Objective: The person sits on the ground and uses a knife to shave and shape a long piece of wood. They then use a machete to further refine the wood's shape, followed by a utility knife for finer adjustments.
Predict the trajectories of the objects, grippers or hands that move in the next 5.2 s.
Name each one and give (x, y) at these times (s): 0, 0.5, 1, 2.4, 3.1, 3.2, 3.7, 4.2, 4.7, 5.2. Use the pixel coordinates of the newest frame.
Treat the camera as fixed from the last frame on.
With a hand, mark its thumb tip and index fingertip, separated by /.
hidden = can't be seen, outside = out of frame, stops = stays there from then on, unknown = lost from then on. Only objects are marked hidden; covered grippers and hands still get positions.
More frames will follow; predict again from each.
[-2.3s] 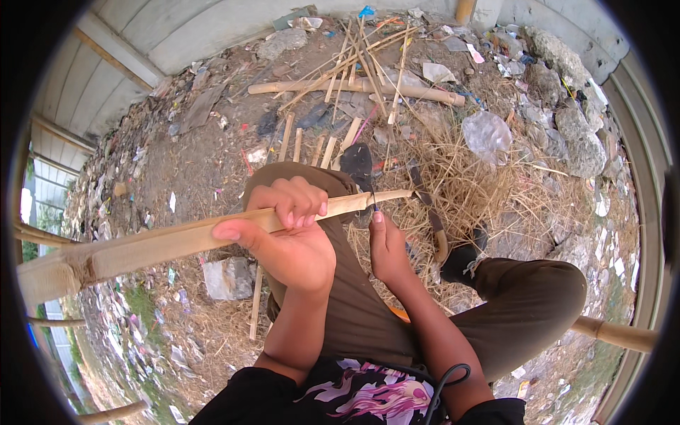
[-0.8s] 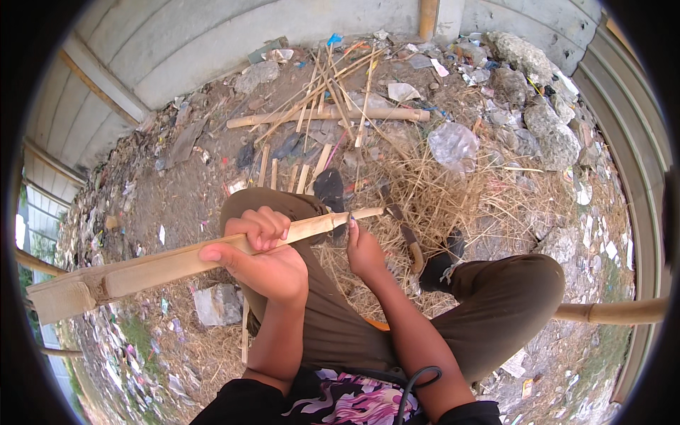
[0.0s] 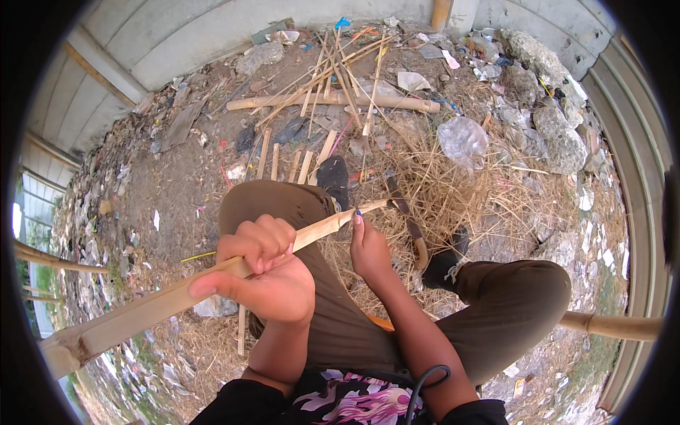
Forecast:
long tapered bamboo strip: (234, 269) (241, 273) (299, 237) (313, 239) (300, 235) (301, 235) (239, 226) (238, 237) (304, 227) (317, 229)
blue utility knife: (358, 214) (376, 233) (362, 215) (376, 212) (392, 231) (394, 230) (365, 206) (355, 211) (350, 210) (358, 214)
left hand: (186, 290)/(258, 268) (197, 297)/(267, 276) (177, 293)/(252, 270) (190, 312)/(256, 287) (179, 286)/(248, 279) (176, 284)/(248, 276) (177, 235)/(255, 231) (182, 250)/(258, 242) (166, 258)/(244, 250) (173, 266)/(251, 256)
right hand: (359, 219)/(359, 231) (373, 234)/(375, 247) (364, 220)/(360, 236) (377, 213)/(378, 230) (393, 228)/(390, 243) (394, 227)/(391, 242) (367, 208)/(359, 227) (360, 212)/(355, 230) (355, 213)/(351, 231) (360, 218)/(358, 232)

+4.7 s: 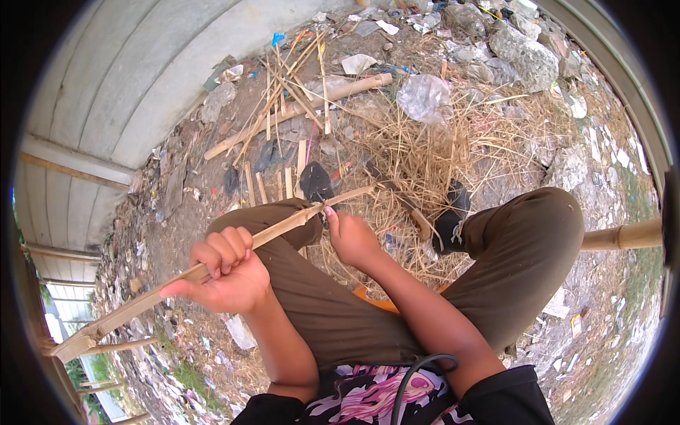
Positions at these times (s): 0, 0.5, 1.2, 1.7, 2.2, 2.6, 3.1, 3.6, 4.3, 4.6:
blue utility knife: (326, 208) (336, 209) (329, 212) (326, 216) (327, 213) (335, 209) (337, 208) (349, 200) (371, 191) (380, 198)
left hand: (159, 296)/(216, 274) (162, 299)/(220, 277) (160, 301)/(217, 278) (153, 305)/(206, 282) (148, 298)/(200, 276) (155, 298)/(207, 280) (150, 292)/(204, 273) (150, 295)/(203, 278) (155, 302)/(206, 290) (158, 297)/(213, 282)
right hand: (329, 210)/(337, 227) (335, 212)/(344, 226) (335, 217)/(344, 231) (326, 219)/(335, 234) (321, 221)/(337, 234) (326, 220)/(341, 234) (333, 209)/(346, 226) (343, 200)/(353, 219) (369, 193)/(378, 210) (378, 209)/(388, 213)

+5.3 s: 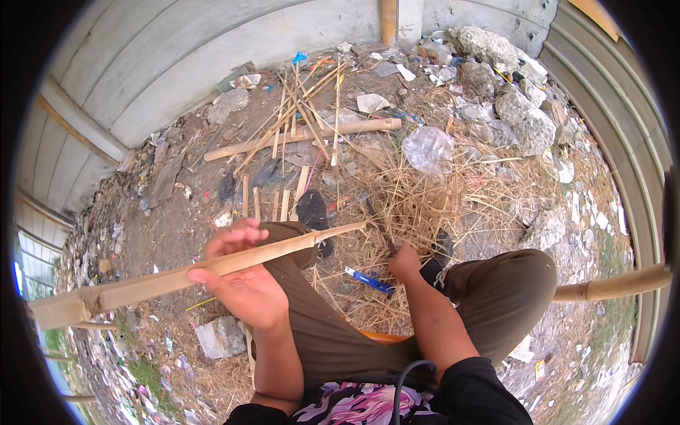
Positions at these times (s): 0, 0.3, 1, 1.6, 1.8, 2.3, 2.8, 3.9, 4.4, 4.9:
long tapered bamboo strip: (234, 261) (183, 211) (311, 132) (306, 131) (306, 133) (303, 132) (292, 136) (306, 127) (272, 129) (272, 129)
dark machete with wooden handle: (386, 238) (385, 237) (394, 230) (379, 244) (385, 225) (384, 235) (384, 215) (383, 242) (361, 224) (371, 245)
left hand: (186, 282)/(235, 236) (188, 212)/(236, 178) (270, 51)/(295, 88) (247, 55)/(281, 93) (247, 58)/(281, 96) (245, 57)/(277, 95) (231, 62)/(265, 97) (247, 51)/(282, 85) (201, 49)/(233, 86) (212, 47)/(241, 88)
right hand: (394, 260)/(406, 247) (389, 258)/(396, 262) (385, 240)/(391, 245) (376, 255)/(383, 264) (374, 238)/(385, 243) (378, 251)/(384, 258) (376, 238)/(379, 246) (377, 257)/(384, 264) (364, 247)/(374, 250) (367, 258)/(372, 264)

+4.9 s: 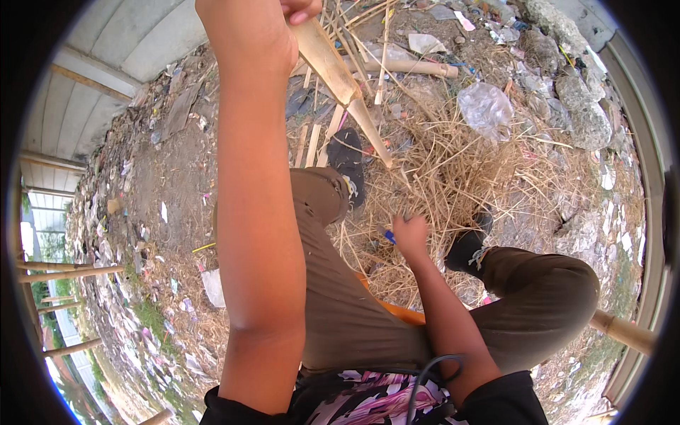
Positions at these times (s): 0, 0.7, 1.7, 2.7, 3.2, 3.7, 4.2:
long tapered bamboo strip: (313, 45) (362, 43) (337, 40) (300, 146) (332, 149) (318, 140) (300, 133)
dark machete with wooden handle: (407, 206) (429, 149) (418, 159) (435, 142) (393, 214) (364, 143) (379, 148)
right hand: (398, 219)/(403, 227) (410, 187)/(412, 199) (404, 194)/(408, 204) (379, 214)/(376, 232) (372, 218)/(380, 236) (367, 220)/(374, 234) (384, 218)/(384, 228)

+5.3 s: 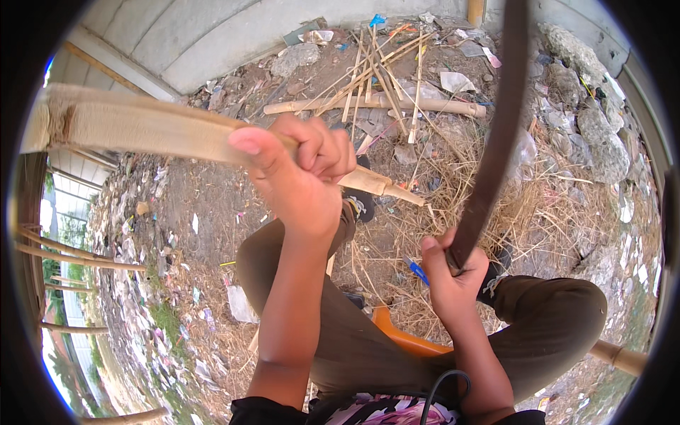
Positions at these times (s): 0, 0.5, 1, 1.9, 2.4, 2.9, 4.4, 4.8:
long tapered bamboo strip: (283, 143) (270, 125) (302, 122) (301, 118) (317, 108) (330, 134) (364, 145) (385, 157)
dark machete with wooden handle: (495, 154) (474, 178) (403, 180) (402, 194) (513, 181) (472, 157) (418, 168) (423, 214)
left hand: (213, 144)/(302, 164) (208, 116)/(286, 140) (235, 106)/(314, 143) (255, 100)/(324, 139) (258, 85)/(328, 130) (245, 82)/(320, 118) (262, 68)/(326, 113) (295, 70)/(351, 127)
right hand: (427, 242)/(433, 263) (447, 220)/(455, 237) (409, 248)/(414, 262) (407, 248)/(410, 259) (426, 243)/(427, 258) (436, 215)/(436, 231) (421, 239)/(426, 256) (421, 253)/(426, 268)

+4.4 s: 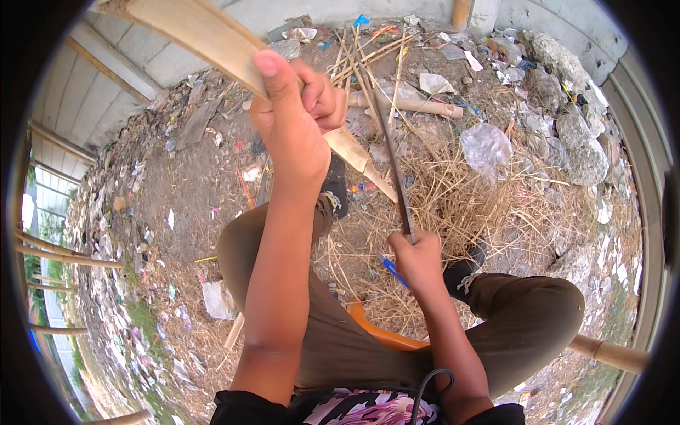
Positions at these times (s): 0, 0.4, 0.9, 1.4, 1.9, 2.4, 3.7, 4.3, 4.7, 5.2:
long tapered bamboo strip: (336, 138) (355, 149) (344, 152) (279, 68) (294, 80) (311, 68) (266, 69) (332, 170) (335, 183) (341, 196)
dark machete with wooden handle: (392, 165) (397, 211) (578, 169) (398, 200) (585, 200) (419, 195) (560, 195) (523, 32) (403, 220) (565, 136)
left hand: (245, 62)/(302, 107) (275, 65)/(325, 121) (276, 56)/(323, 111) (302, 48)/(319, 99) (314, 44)/(315, 108) (343, 37)/(338, 90) (256, 48)/(302, 87) (255, 46)/(301, 82) (273, 36)/(312, 75) (256, 50)/(300, 76)
right hand: (393, 234)/(398, 251) (394, 249)/(400, 264) (461, 159)/(463, 202) (395, 232)/(406, 241) (456, 149)/(445, 182) (417, 199)/(433, 213) (457, 173)/(451, 181) (458, 61)/(462, 101) (397, 248)/(397, 251) (485, 125)/(471, 149)

